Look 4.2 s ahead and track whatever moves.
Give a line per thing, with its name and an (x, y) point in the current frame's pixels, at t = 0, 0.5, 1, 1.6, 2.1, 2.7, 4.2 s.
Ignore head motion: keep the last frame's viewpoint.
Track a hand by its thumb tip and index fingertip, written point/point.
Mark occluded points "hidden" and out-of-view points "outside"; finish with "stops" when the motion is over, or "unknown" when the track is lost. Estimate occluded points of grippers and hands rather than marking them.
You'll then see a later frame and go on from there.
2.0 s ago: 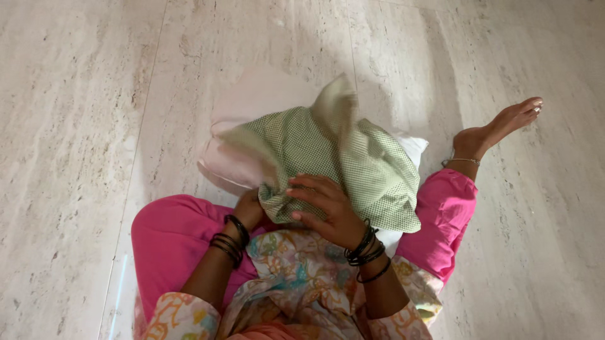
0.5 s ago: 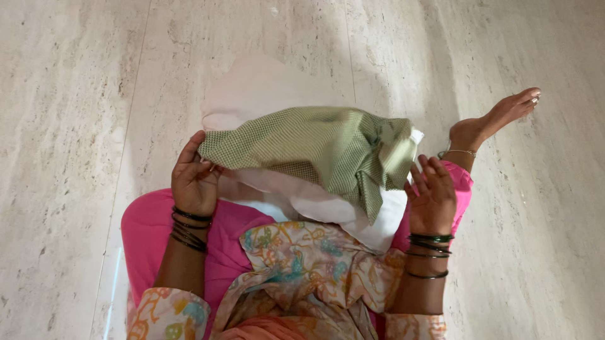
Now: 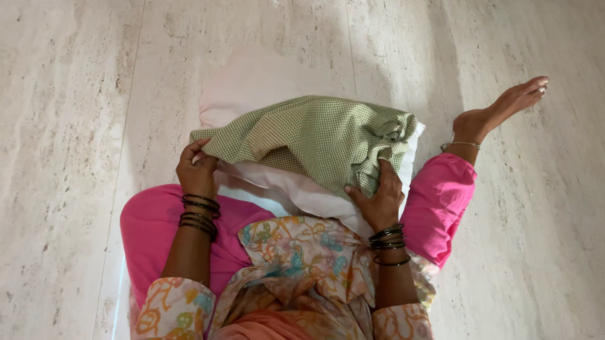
green checked pillowcase: (317, 137) (307, 168) (307, 147) (305, 160) (302, 159) (297, 162) (300, 170)
left hand: (212, 153)/(204, 140) (160, 145)/(163, 148) (183, 152)/(172, 143) (143, 146)/(141, 143) (143, 151)/(140, 145) (142, 152)/(146, 146) (170, 166)/(161, 157)
right hand: (350, 189)/(383, 160) (434, 189)/(434, 165) (420, 185)/(433, 164) (431, 190)/(444, 179) (402, 169)/(423, 159) (376, 128)/(374, 95) (469, 213)/(471, 205)

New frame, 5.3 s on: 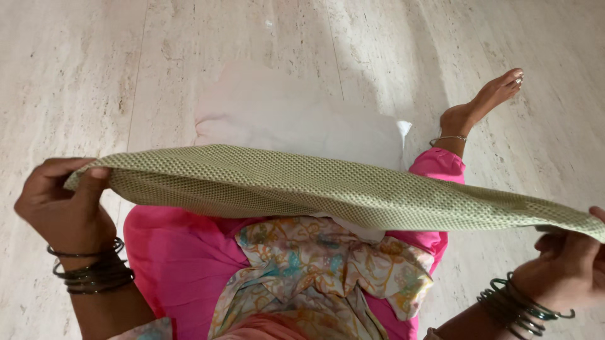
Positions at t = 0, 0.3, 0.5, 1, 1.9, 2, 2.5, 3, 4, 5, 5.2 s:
green checked pillowcase: (312, 187) (313, 177) (323, 69) (296, 112) (293, 119) (292, 128) (291, 158) (314, 56) (291, 158) (319, 170) (294, 163)
white pillow: (298, 140) (298, 140) (298, 140) (294, 154) (298, 148) stops
left hand: (107, 173)/(97, 169) (168, 76)/(162, 72) outside/(5, 39) (181, 140)/(179, 136) (176, 167)/(171, 162) (137, 172)/(129, 167) (103, 153)/(99, 148) outside/(8, 125) (222, 227)/(229, 221) (267, 267)/(273, 264) (286, 256)/(289, 250)
right hand: (595, 226)/(585, 212) (515, 131)/(511, 126) outside/(599, 156) (361, 214)/(391, 192) (433, 169)/(435, 159) (468, 179)/(466, 176) (524, 165)/(520, 156) unknown

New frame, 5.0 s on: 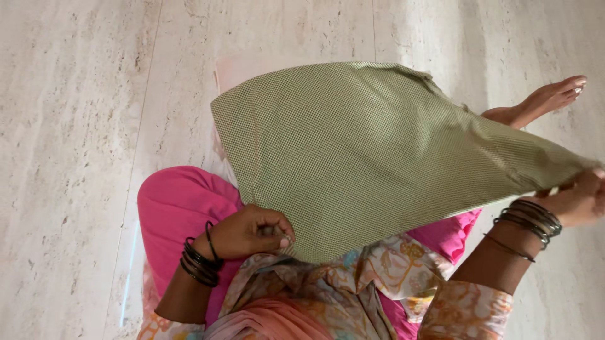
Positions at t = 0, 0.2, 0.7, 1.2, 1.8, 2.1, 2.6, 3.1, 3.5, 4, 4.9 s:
green checked pillowcase: (350, 151) (326, 141) (311, 131) (315, 130) (343, 161) (351, 164) (352, 164) (353, 165) (358, 166) (370, 165) (380, 172)
left hand: (286, 245)/(291, 243) (305, 237)/(309, 231) (311, 232)/(312, 225) (315, 224)/(311, 220) (272, 182)/(279, 173) (257, 173)/(264, 164) (255, 127)/(257, 123) (259, 185)/(270, 173) (287, 205)/(274, 171) (282, 187)/(287, 172) (246, 96)/(253, 89)
right hand: (588, 172)/(586, 177) (383, 207)/(379, 195) (334, 222)/(331, 210) (327, 235)/(325, 217) (435, 285)/(439, 268) (480, 295)/(478, 280) (487, 283)/(495, 272) (513, 256)/(522, 254) (535, 252)/(541, 248) (575, 265)/(561, 255) (593, 196)/(591, 186)

